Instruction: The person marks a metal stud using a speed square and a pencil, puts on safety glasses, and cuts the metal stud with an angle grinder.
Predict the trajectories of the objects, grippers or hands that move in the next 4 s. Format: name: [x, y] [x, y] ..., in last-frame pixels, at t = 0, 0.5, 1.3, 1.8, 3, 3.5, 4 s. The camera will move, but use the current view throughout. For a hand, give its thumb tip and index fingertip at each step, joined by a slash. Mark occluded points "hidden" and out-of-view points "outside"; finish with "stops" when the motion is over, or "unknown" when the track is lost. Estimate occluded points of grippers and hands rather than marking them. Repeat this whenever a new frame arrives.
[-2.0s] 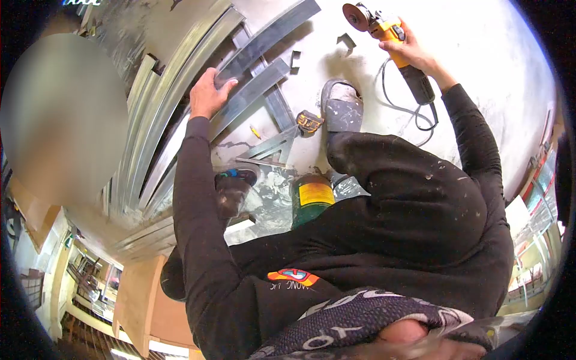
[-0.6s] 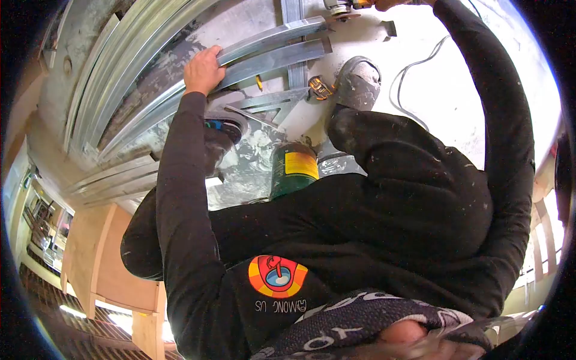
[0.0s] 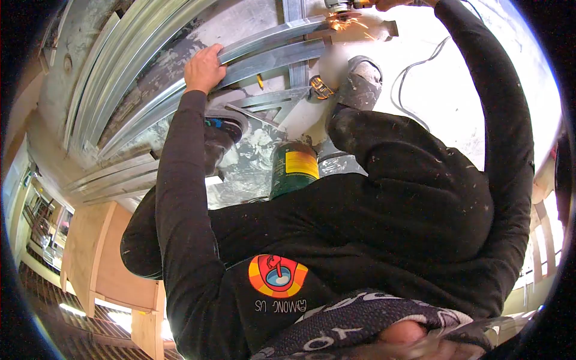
yellow and black angle grinder: [360, 4] [337, 6] [336, 10] [332, 12] [329, 11] [327, 11] [330, 7]
right hand: [383, 7]/outside [375, 4]/outside stops

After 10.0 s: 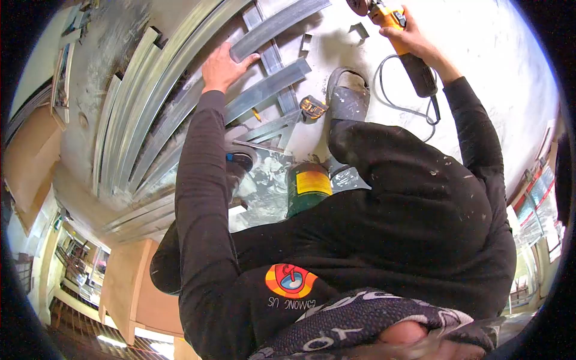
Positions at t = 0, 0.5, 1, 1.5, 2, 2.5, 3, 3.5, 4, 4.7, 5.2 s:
long galvanized metal stud: [232, 56] [244, 47] [243, 43] [243, 42] [241, 42] [241, 43] [241, 43] [240, 43] [240, 43] [250, 48] [249, 49]
left hand: [261, 57]/[232, 46] [266, 52]/[249, 42] [261, 49]/[251, 47] [262, 50]/[252, 50] [262, 49]/[251, 48] [260, 49]/[254, 47] [262, 49]/[255, 48] [263, 51]/[255, 48] [262, 50]/[254, 47] [272, 47]/[245, 48] [273, 48]/[245, 50]
right hand: [383, 28]/[398, 4] [384, 37]/[400, 15] [377, 32]/[393, 6] [376, 31]/[392, 6] [372, 26]/[389, 1] [375, 29]/outside [375, 32]/[387, 5] [374, 26]/outside [373, 26]/outside [377, 37]/[394, 10] [374, 36]/[392, 12]

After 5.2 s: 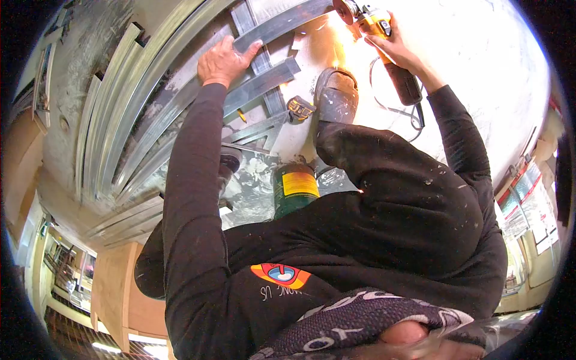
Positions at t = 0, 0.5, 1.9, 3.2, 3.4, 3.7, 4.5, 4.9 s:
right hand: [368, 37]/[387, 13] [368, 37]/[386, 11] [365, 37]/[386, 10] [362, 33]/[383, 7] [365, 29]/[387, 2] [365, 33]/[387, 8] [365, 31]/[386, 5] [366, 27]/[386, 1]

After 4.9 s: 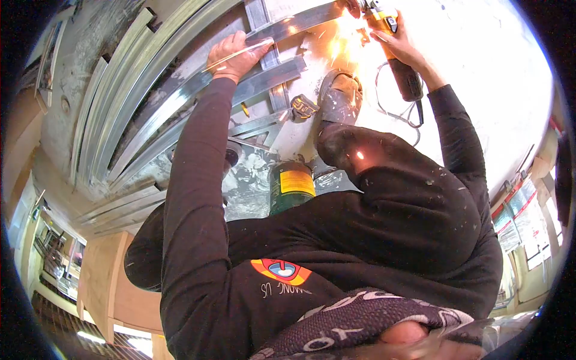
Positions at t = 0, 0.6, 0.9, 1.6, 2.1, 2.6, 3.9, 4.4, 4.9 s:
yellow and black angle grinder: [392, 41] [399, 59] [397, 59] [396, 56] [396, 57] [395, 58] [403, 60] [436, 62] [528, 75]
long galvanized metal stud: [247, 41] [252, 45] [253, 45] [253, 46] [253, 46] [252, 46] [232, 46] [193, 74] [184, 117]
left hand: [272, 45]/[242, 46] [259, 53]/[248, 38] [261, 52]/[253, 38] [270, 46]/[252, 40] [270, 46]/[252, 40] [269, 45]/[252, 38] [256, 52]/[227, 50] [217, 75]/[198, 61] [191, 101]/[170, 94]
right hand: [375, 33]/[396, 10] [383, 50]/[404, 25] [380, 51]/[402, 27] [377, 46]/[397, 21] [379, 47]/[399, 23] [378, 50]/[400, 27] [390, 51]/[401, 37] [429, 54]/[433, 43] [518, 50]/[518, 34]

